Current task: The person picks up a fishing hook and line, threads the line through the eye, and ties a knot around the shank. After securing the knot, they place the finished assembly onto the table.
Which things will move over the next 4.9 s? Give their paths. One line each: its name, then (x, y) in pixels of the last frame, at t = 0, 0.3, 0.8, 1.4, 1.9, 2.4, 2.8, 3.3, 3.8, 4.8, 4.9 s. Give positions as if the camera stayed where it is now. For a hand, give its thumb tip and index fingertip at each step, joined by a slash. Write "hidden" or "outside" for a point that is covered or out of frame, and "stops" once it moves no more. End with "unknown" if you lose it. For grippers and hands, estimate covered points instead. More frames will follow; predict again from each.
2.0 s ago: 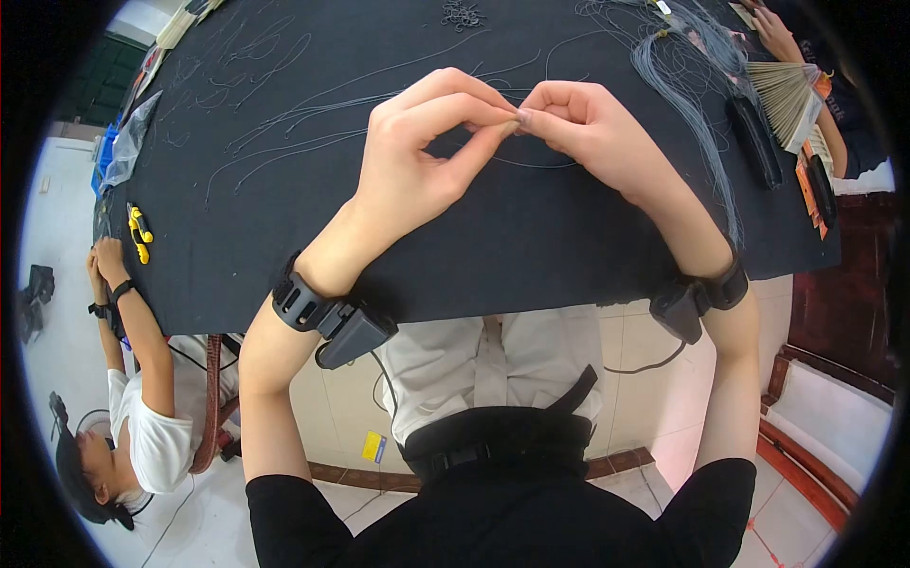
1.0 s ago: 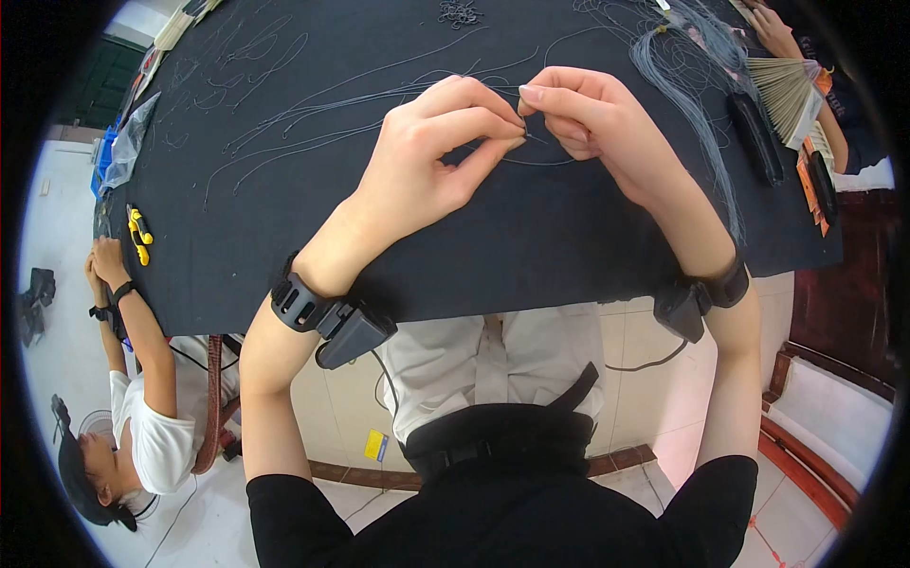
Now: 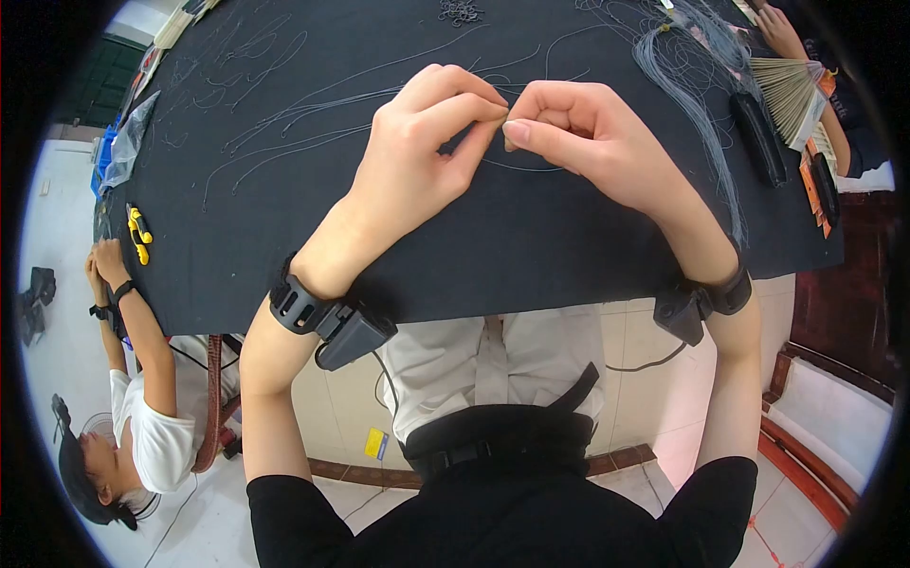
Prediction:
gray fishing line with hook: (526, 169) (534, 173) (536, 182) (531, 183) (533, 180) (539, 183) (538, 187) (533, 184) (534, 180) stops
left hand: (493, 118)/(493, 116) (504, 135)/(505, 129) (508, 142)/(513, 135) (484, 101)/(488, 95) (487, 111)/(490, 107) (507, 133)/(508, 127) (505, 129)/(509, 120) (482, 102)/(485, 96) (487, 112)/(491, 109) (510, 137)/(510, 126) (510, 137)/(511, 126)
right hand: (515, 134)/(513, 147) (525, 103)/(524, 126) (533, 92)/(526, 119) (512, 126)/(518, 144) (521, 123)/(515, 142) (535, 87)/(532, 112) (522, 110)/(516, 129) (519, 123)/(513, 141) (519, 131)/(515, 146) (548, 78)/(533, 106) (543, 85)/(528, 110)

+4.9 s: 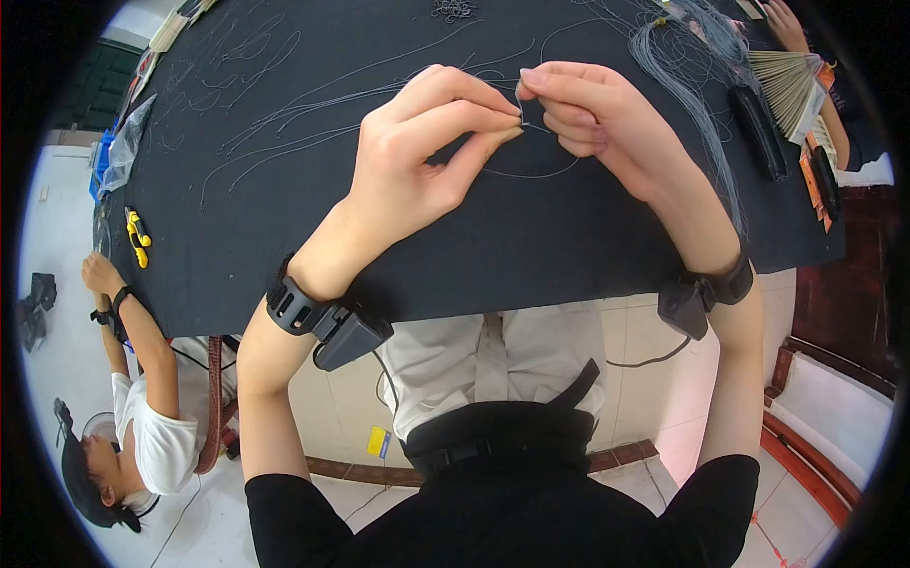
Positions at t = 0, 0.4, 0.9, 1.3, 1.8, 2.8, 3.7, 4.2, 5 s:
gray fishing line with hook: (535, 175) (524, 166) (518, 166) (514, 161) (518, 160) (526, 157) (506, 97) (510, 127) (568, 50)
left hand: (504, 133)/(504, 121) (471, 90)/(471, 84) (460, 81)/(459, 76) (473, 99)/(481, 94) (479, 102)/(483, 96) (491, 111)/(497, 101) (480, 89)/(495, 85) (490, 99)/(493, 93) unknown
right hand: (537, 80)/(522, 105) (504, 126)/(508, 133) (541, 70)/(521, 105) (536, 80)/(505, 97) (526, 89)/(507, 110) (520, 105)/(509, 113) (530, 82)/(518, 92) (521, 86)/(515, 101) (722, 23)/(711, 20)

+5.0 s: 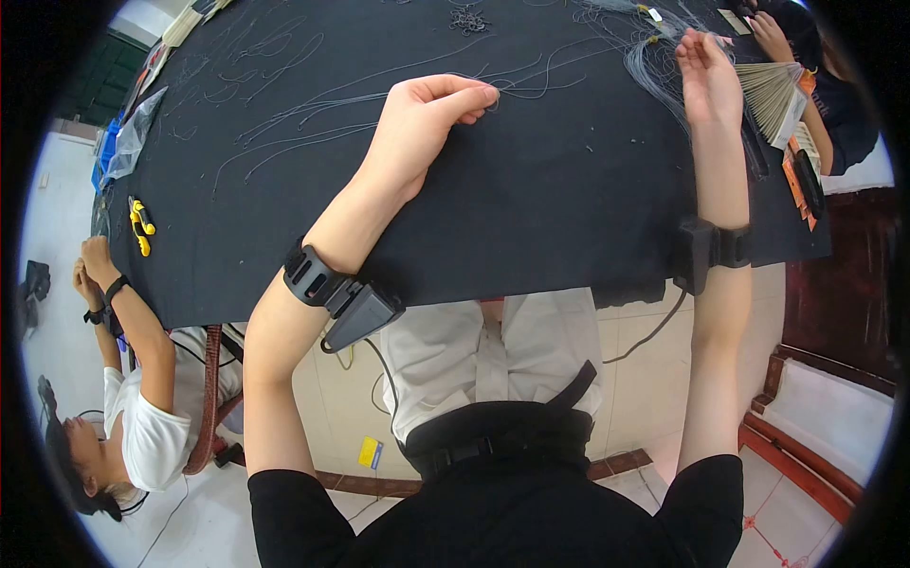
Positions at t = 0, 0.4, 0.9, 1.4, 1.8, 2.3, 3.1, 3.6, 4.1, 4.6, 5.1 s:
gray fishing line with hook: (569, 65) (590, 67) (604, 80) (602, 80) (602, 83) (526, 111) (525, 100) (525, 102) stops
right hand: (709, 39)/(699, 36) (744, 55)/(733, 48) (743, 55)/(739, 53) (750, 55)/(739, 53) (753, 55)/(745, 56) (555, 90)/(539, 87) (541, 102)/(532, 114) (539, 106)/(525, 116) (536, 111)/(525, 116) (533, 117)/(527, 123) (538, 116)/(532, 121)

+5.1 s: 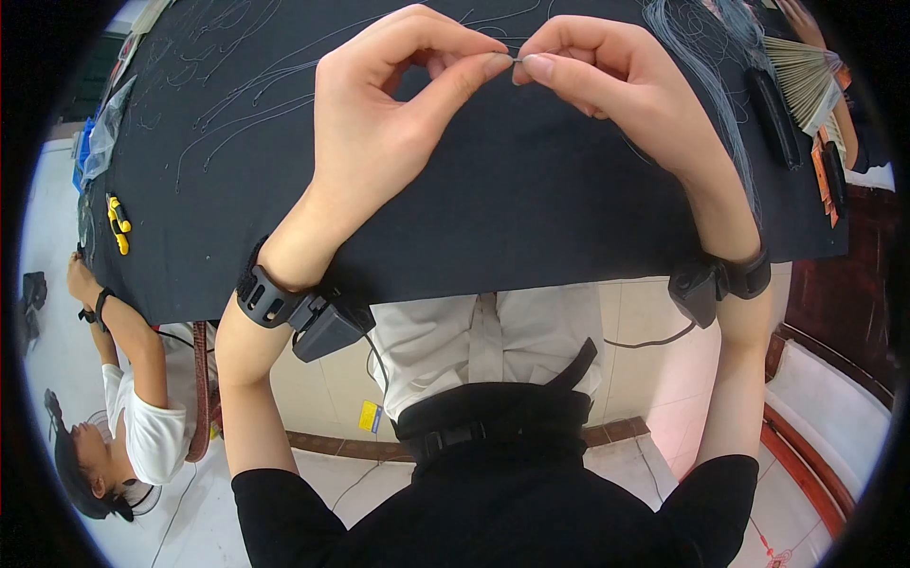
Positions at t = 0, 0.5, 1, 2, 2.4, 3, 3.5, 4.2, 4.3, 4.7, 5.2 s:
gray fishing line with hook: (518, 60) (542, 53) (532, 62) (514, 60) (508, 62) (519, 49) (517, 59) (512, 56) (510, 52) (510, 48) (506, 25)
left hand: (484, 70)/(494, 54) (478, 63)/(483, 47) (487, 70)/(491, 58) (493, 72)/(497, 57) (488, 72)/(492, 59) (492, 70)/(500, 53) (501, 87)/(497, 72) (497, 69)/(500, 66) (492, 62)/(492, 63) (467, 54)/(466, 50) (445, 35)/(445, 32)
right hand: (535, 71)/(527, 77) outside/(606, 31) (553, 25)/(552, 54) (535, 59)/(521, 80) (523, 64)/(516, 70) (551, 46)/(539, 66) (535, 56)/(520, 67) (536, 58)/(528, 64) (540, 58)/(532, 62) (547, 52)/(556, 62) (559, 23)/(558, 29)

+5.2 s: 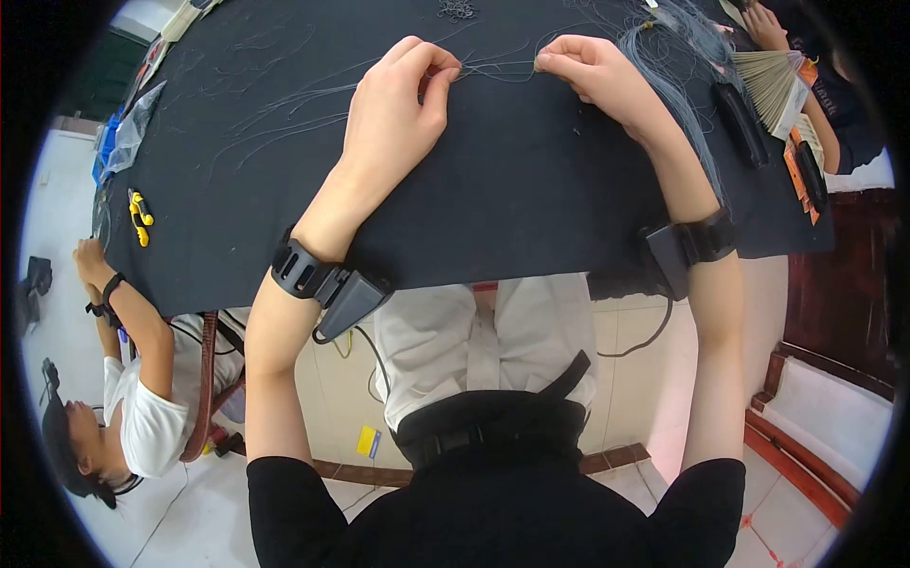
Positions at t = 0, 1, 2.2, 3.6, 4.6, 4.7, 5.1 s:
gray fishing line with hook: (500, 62) (379, 65) (375, 81) stops
bundle of gray fishing lines with yellow tie: (674, 91) (674, 91) (674, 91) (674, 91) (620, 49) (616, 48) (610, 53)
left hand: (452, 70)/(451, 68) (209, 137)/(210, 135) (438, 17)/(433, 14) outside (576, 114)/(580, 106) (576, 115)/(579, 104) (576, 112)/(579, 88)
right hand: (540, 59)/(541, 65) (602, 20)/(592, 21) (587, 28)/(577, 29) (581, 29)/(574, 33) (622, 28)/(626, 31) (619, 25)/(623, 29) (629, 9)/(621, 11)

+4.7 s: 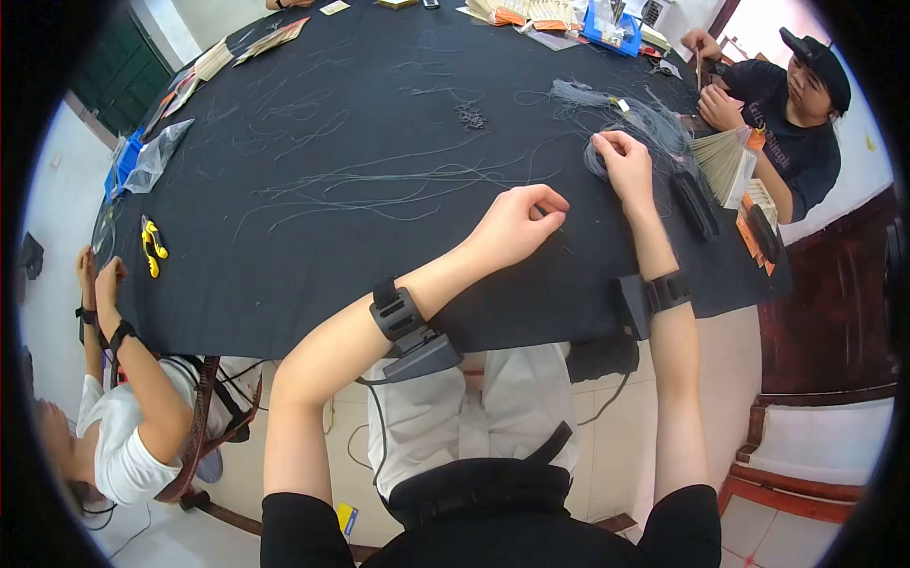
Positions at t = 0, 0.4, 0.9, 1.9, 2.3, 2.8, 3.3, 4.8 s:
bundle of gray fishing lines with yellow tie: (593, 158) (589, 164) (548, 169) (606, 173) (611, 163) (632, 169) stops
gray fishing line strand: hidden hidden hidden (592, 213) (586, 191) (538, 149) (456, 212) (446, 239)
left hand: (562, 217)/(563, 208) (561, 215)/(563, 195) (537, 162)/(553, 173) (580, 216)/(581, 223) (559, 180)/(567, 187) (477, 126)/(487, 127) (320, 243)/(338, 236) (335, 297)/(317, 249)
right hand: (596, 136)/(599, 138) (605, 123)/(599, 124) (550, 181)/(549, 186) (599, 142)/(608, 152) (633, 130)/(664, 121) (585, 142)/(573, 168) (555, 189)/(556, 212) (556, 177)/(557, 198)

